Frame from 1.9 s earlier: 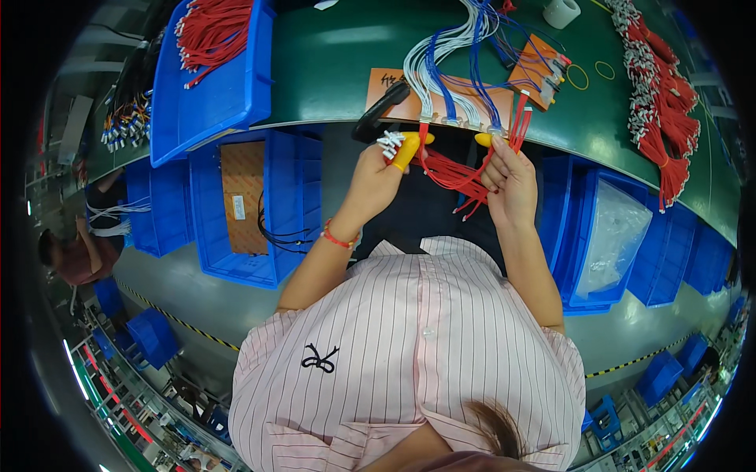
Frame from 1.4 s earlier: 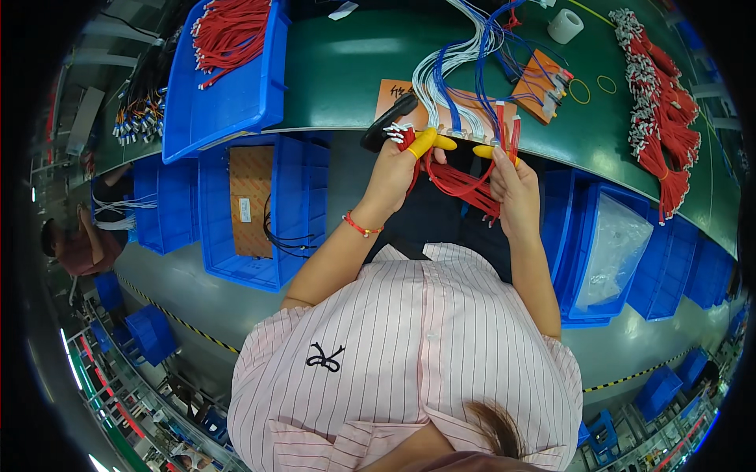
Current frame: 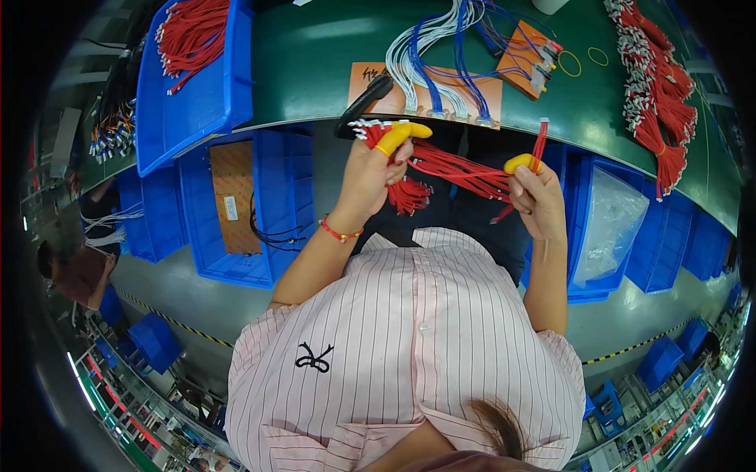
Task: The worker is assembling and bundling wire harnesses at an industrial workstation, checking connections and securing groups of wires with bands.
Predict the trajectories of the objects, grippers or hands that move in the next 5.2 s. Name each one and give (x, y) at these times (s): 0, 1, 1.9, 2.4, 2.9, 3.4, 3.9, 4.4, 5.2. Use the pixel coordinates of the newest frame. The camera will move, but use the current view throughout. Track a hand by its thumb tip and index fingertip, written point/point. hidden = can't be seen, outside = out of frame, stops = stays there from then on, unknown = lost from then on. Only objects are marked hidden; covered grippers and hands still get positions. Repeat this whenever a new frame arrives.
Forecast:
bunch of red wires with white connectors: (385, 147) (386, 141) (385, 140) (391, 140) (404, 153) (387, 149) (386, 141) (377, 145) (386, 139)
left hand: (398, 128)/(421, 135) (399, 122)/(420, 125) (402, 118)/(425, 128) (411, 117)/(429, 131) (429, 144)/(442, 135) (407, 128)/(424, 133) (406, 122)/(424, 128) (394, 129)/(418, 136) (407, 119)/(427, 131)
right hand: (520, 168)/(505, 164) (490, 138)/(480, 138) (494, 130)/(479, 136) (483, 129)/(468, 133) (445, 162)/(455, 149) (523, 163)/(513, 152) (482, 146)/(469, 142) (488, 132)/(474, 134) (487, 131)/(469, 138)

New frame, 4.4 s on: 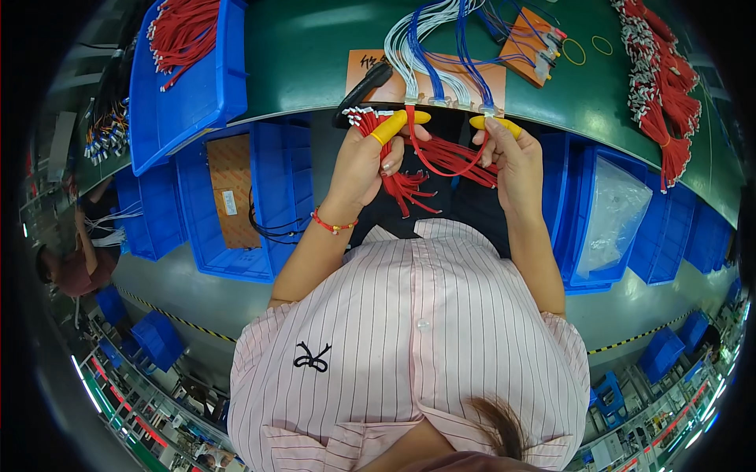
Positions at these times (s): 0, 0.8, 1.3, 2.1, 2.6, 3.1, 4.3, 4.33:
bunch of red wires with white connectors: (378, 135) (387, 128) (344, 143) (390, 139) (382, 129) (379, 128) stops
left hand: (395, 117)/(421, 125) (409, 107)/(429, 119) (360, 128)/(371, 150) (414, 126)/(432, 125) (407, 115)/(421, 122) (406, 111)/(421, 119) (408, 110)/(425, 113) (406, 109)/(423, 113)
right hand: (493, 120)/(479, 123) (492, 120)/(473, 126) (460, 147)/(453, 148) (448, 155)/(449, 152) (516, 153)/(498, 139) (490, 127)/(467, 127) (495, 121)/(474, 125) (496, 124)/(475, 128)

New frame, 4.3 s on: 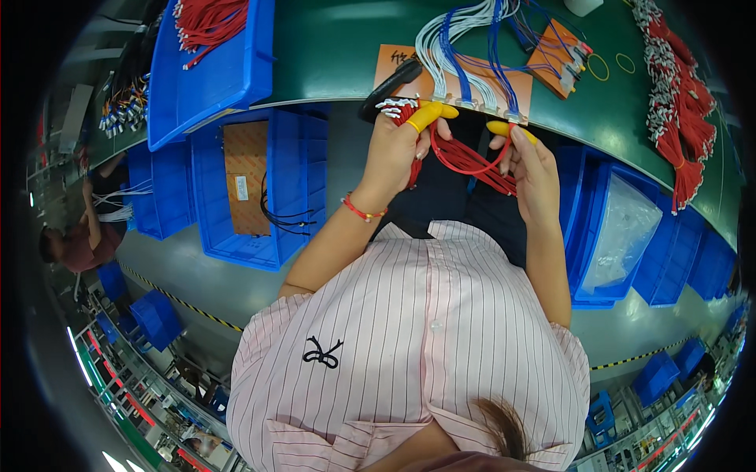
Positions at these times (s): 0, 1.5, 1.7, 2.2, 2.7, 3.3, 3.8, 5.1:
bunch of red wires with white connectors: (405, 118) (400, 145) (410, 142) (406, 124) (404, 122) (395, 125) (398, 125) (410, 159)
loose bundle of red wires: (472, 163) (458, 155) (465, 156) (477, 165) stops
left hand: (431, 107)/(448, 113) (424, 143)/(433, 143) (437, 127)/(449, 125) (429, 114)/(445, 124) (431, 109)/(447, 121) (422, 115)/(439, 120) (425, 114)/(442, 120) (444, 159)/(457, 164)
right hand: (518, 130)/(497, 132) (461, 151)/(467, 145) (465, 159)/(472, 144) (542, 172)/(531, 159) (513, 135)/(504, 136) (516, 128)/(509, 132) (519, 125)/(511, 132) (449, 188)/(438, 203)

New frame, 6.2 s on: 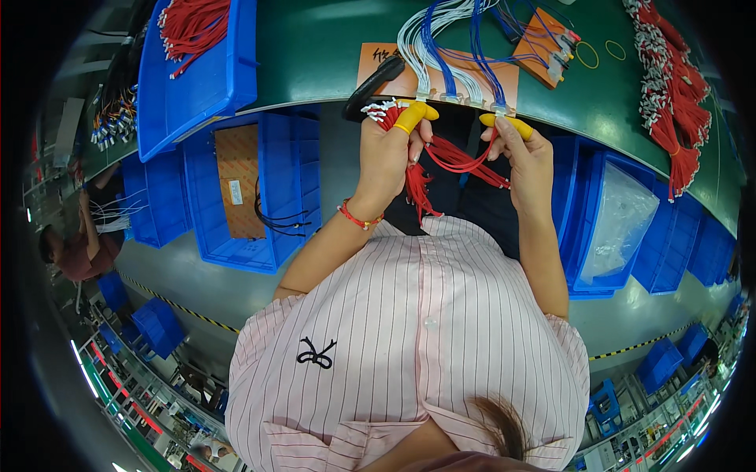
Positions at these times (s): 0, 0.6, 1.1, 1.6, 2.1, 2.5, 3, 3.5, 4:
bunch of red wires with white connectors: (395, 127) (395, 136) (397, 129) (341, 147) (370, 152) (362, 156) (390, 161) (404, 148) (394, 133)
loose bundle of red wires: (470, 165) (470, 165) (470, 165) (444, 150) (449, 153) (442, 146) (460, 157) (479, 175) (550, 174)
left hand: (419, 108)/(435, 116) (412, 102)/(431, 108) (418, 101)/(434, 112) (375, 140)/(384, 138) (378, 154)/(385, 150) (391, 141)/(400, 126) (419, 144)/(436, 132) (426, 129)/(443, 118) (413, 115)/(432, 113)
right hand: (503, 120)/(488, 120) (509, 116)/(491, 117) (500, 116)/(478, 118) (439, 138)/(441, 128) (435, 160)/(448, 137) (439, 160)/(439, 167) (468, 161)/(455, 169) (470, 167)/(473, 155) (539, 167)/(528, 159)

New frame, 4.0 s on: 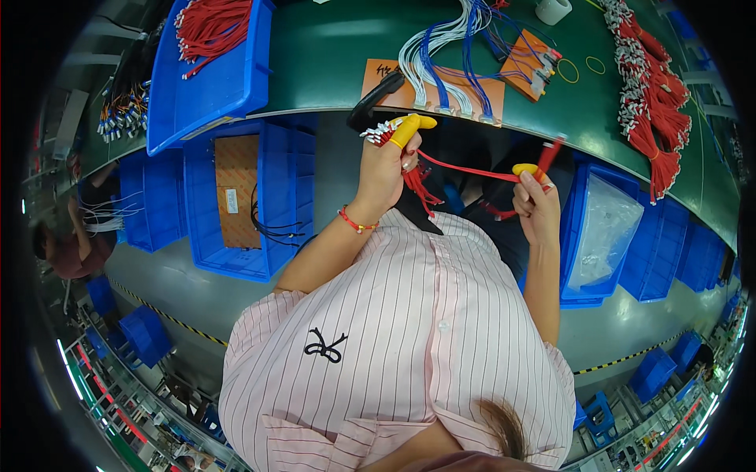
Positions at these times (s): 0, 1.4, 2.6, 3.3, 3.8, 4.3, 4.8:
loose bundle of red wires: (534, 179) (507, 147) (510, 151) (502, 176) (519, 173) (509, 156) (504, 153)
left hand: (410, 126)/(427, 125) (408, 117)/(424, 119) (426, 129)/(440, 136) (412, 115)/(437, 117) (415, 121)/(429, 129) (415, 117)/(430, 116) (414, 118)/(430, 121)
right hand: (524, 175)/(514, 168) (490, 131)/(482, 141) (490, 136)/(476, 142) (504, 172)/(490, 166) (521, 158)/(506, 150) (493, 136)/(486, 138) (492, 133)/(483, 137)

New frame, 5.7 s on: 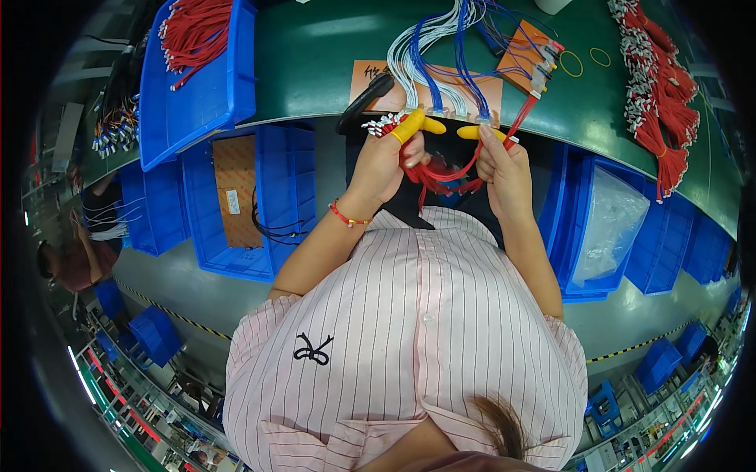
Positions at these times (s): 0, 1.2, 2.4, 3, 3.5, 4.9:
bunch of red wires with white connectors: (395, 135) (387, 141) (383, 141) (384, 139) (385, 136) (208, 25)
loose bundle of red wires: (499, 156) (506, 192) (483, 177) (485, 174) (498, 182) (482, 171)
left hand: (413, 118)/(429, 130) (403, 125)/(422, 131) (400, 124)/(418, 126) (403, 122)/(420, 125) (405, 119)/(423, 125) (212, 1)/outside
right hand: (486, 128)/(466, 135) (520, 155)/(505, 145) (488, 132)/(478, 139) (491, 131)/(484, 140) (500, 135)/(490, 143) (456, 166)/(454, 162)

